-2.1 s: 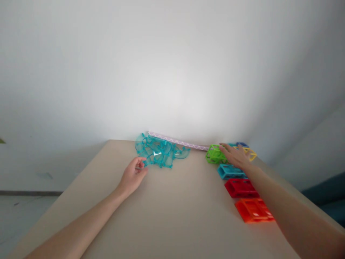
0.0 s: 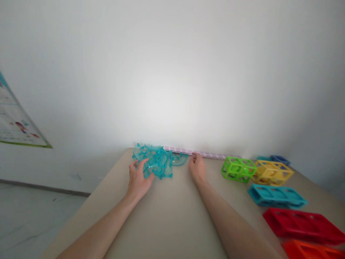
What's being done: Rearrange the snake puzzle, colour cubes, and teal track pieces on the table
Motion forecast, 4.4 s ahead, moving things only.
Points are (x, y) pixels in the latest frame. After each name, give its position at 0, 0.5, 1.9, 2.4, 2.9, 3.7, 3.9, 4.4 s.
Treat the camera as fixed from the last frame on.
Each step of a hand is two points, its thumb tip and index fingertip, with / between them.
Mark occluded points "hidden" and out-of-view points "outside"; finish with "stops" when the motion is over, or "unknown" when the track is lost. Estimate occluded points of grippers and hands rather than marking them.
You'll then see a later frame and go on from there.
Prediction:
teal straight track piece: hidden hidden (168, 177) (179, 170) (184, 178) (184, 196) (181, 202) (175, 215)
teal straight track piece: hidden hidden (146, 154) (151, 163) (179, 184) (161, 196) (163, 201) (165, 215)
left hand: (152, 173)/(148, 160) (151, 168)/(149, 167) (147, 164)/(140, 168) (152, 173)/(146, 173) (173, 203)/(170, 205) (167, 181)/(167, 187) (172, 187)/(171, 191) (168, 181)/(169, 180)
right hand: (190, 158)/(189, 153) (186, 164)/(182, 164) (176, 184)/(174, 176) (178, 181)/(179, 172) (183, 177)/(177, 172) (184, 183)/(178, 189) (176, 189)/(174, 194) (173, 191)/(173, 202)

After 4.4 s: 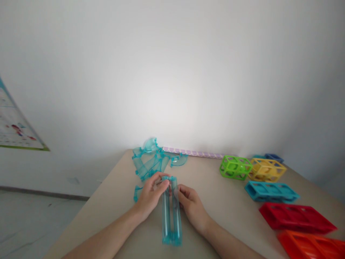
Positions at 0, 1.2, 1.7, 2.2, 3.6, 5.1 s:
teal straight track piece: (176, 210) (181, 182) (188, 186) (191, 185) (216, 180) (216, 180)
teal straight track piece: (167, 210) (181, 188) (188, 191) (191, 191) (216, 185) (216, 185)
teal straight track piece: hidden (161, 166) (161, 166) (161, 166) (161, 166) (166, 177)
teal straight track piece: hidden (153, 165) (153, 165) (153, 165) (152, 164) (162, 179)
left hand: (169, 179)/(170, 178) (173, 194)/(170, 179) (173, 200)/(177, 182) (172, 199)/(175, 179) (145, 168)/(146, 167) (160, 175)/(160, 167)
right hand: (173, 189)/(173, 199) (193, 191)/(183, 175) (181, 200)/(175, 179) (181, 197)/(180, 176) (178, 196)/(168, 188) (172, 207)/(176, 201)

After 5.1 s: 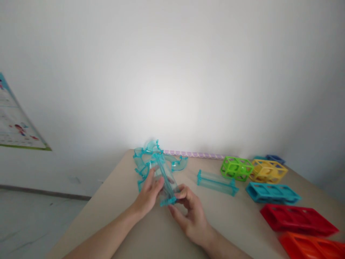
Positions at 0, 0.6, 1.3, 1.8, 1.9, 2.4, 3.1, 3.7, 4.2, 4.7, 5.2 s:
teal straight track piece: (217, 181) (217, 181) (217, 181) (217, 181) (217, 181) (217, 181) (217, 181) (217, 181) (217, 181) (217, 181) (208, 176)
teal straight track piece: (217, 186) (217, 186) (217, 186) (217, 186) (217, 186) (217, 186) (217, 186) (217, 186) (217, 186) (217, 186) (208, 181)
teal straight track piece: (167, 178) (176, 194) (180, 191) (178, 192) (178, 192) (176, 193) (175, 192) (174, 190) (181, 188) (186, 202) (186, 201)
teal straight track piece: (163, 180) (168, 190) (167, 191) (168, 191) (167, 192) (168, 191) (168, 191) (168, 190) (176, 189) (185, 210) (186, 208)
left hand: (161, 176)/(161, 167) (170, 189)/(169, 170) (169, 190)/(169, 172) (169, 191)/(170, 172) (170, 191)/(170, 172) (169, 190)/(169, 172) (170, 185)/(170, 173) (169, 184)/(169, 172) (166, 179)/(165, 165) (176, 197)/(179, 191) (177, 214)/(182, 195)
right hand: (173, 208)/(177, 202) (172, 194)/(176, 197) (174, 190)/(178, 199) (173, 192)/(175, 199) (173, 192)/(175, 199) (173, 192)/(173, 200) (171, 192)/(177, 205) (170, 192)/(176, 204) (183, 195)/(182, 191) (194, 194)/(187, 182) (199, 179)/(196, 176)

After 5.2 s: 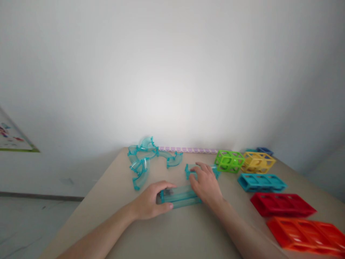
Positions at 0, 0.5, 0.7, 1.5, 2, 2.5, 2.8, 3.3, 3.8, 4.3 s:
teal straight track piece: (202, 170) (201, 167) (202, 167) (202, 167) (202, 167) (202, 167) (202, 166) (201, 163) stops
teal straight track piece: (202, 175) (201, 171) (202, 172) (202, 172) (202, 172) (202, 172) (202, 171) (201, 167) stops
teal straight track piece: (181, 194) (181, 194) (183, 192) (201, 187) (218, 184) (220, 181) stops
teal straight track piece: (181, 201) (181, 201) (183, 200) (202, 194) (220, 189) (220, 186) stops
left hand: (172, 208)/(177, 189) (175, 210)/(178, 187) (169, 205)/(173, 178) (167, 187)/(170, 177) (167, 187)/(171, 179) (166, 187)/(169, 177) (166, 186)/(169, 176) (166, 186)/(169, 176) (168, 187)/(170, 180) (146, 167)/(144, 159)
right hand: (193, 173)/(191, 170) (192, 172)/(188, 166) (173, 192)/(169, 185) (179, 193)/(175, 187) (197, 182)/(195, 179) (197, 171)/(196, 168) (193, 170)/(196, 168) (194, 170)/(196, 162) (202, 173)/(198, 159) (173, 180)/(171, 166)

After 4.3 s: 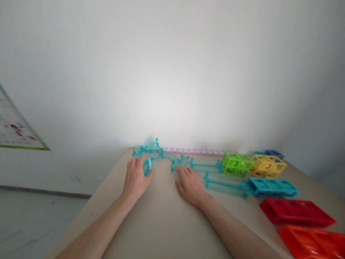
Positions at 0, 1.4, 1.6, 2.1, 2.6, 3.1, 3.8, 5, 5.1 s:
teal curved track piece: (147, 168) (148, 170) (161, 186) (159, 181) (161, 197) (162, 197) (156, 202) (171, 199) (171, 200)
teal curved track piece: (181, 163) (179, 167) (174, 170) (169, 178) (167, 196) (174, 191) (164, 203) (176, 197) (176, 197)
left hand: (151, 168)/(149, 160) (149, 163)/(145, 158) (166, 173)/(163, 169) (163, 171)/(159, 166) (166, 174)/(168, 178) (165, 171)/(169, 175) (166, 173)/(172, 181) (166, 175)/(169, 178) (165, 176)/(169, 179)
right hand: (177, 181)/(175, 167) (180, 179)/(179, 177) (177, 184)/(176, 181) (170, 195)/(170, 192) (171, 201)/(164, 197) (172, 184)/(175, 180) (174, 201)/(163, 197) (175, 185)/(172, 182) (175, 185)/(171, 182)

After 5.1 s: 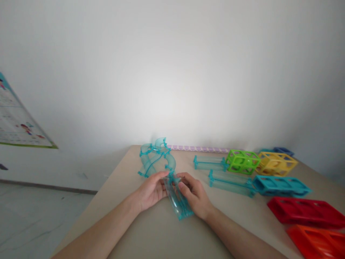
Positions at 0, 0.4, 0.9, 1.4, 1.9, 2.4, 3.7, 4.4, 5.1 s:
teal curved track piece: (175, 197) (175, 199) (176, 198) (177, 199) (181, 192) (219, 208) (247, 215) stops
teal curved track piece: (181, 195) (181, 196) (181, 196) (183, 197) (184, 188) (221, 203) (248, 208) stops
short teal curved track piece: (171, 162) (171, 162) (171, 162) (171, 162) (171, 162) (171, 162) (172, 163) (169, 173) (168, 176)
left hand: (169, 173)/(173, 176) (169, 174)/(174, 176) (171, 175)/(168, 181) (170, 175)/(168, 181) (175, 187)/(172, 189) (179, 200)/(184, 202) (152, 164)/(149, 159) (146, 167)/(149, 163) (143, 167)/(145, 158)
right hand: (179, 183)/(176, 180) (180, 182)/(176, 179) (179, 180)/(175, 180) (178, 182)/(175, 180) (181, 194)/(176, 177) (194, 203)/(189, 198) (170, 179)/(168, 165) (170, 185)/(168, 180) (175, 180)/(170, 171)

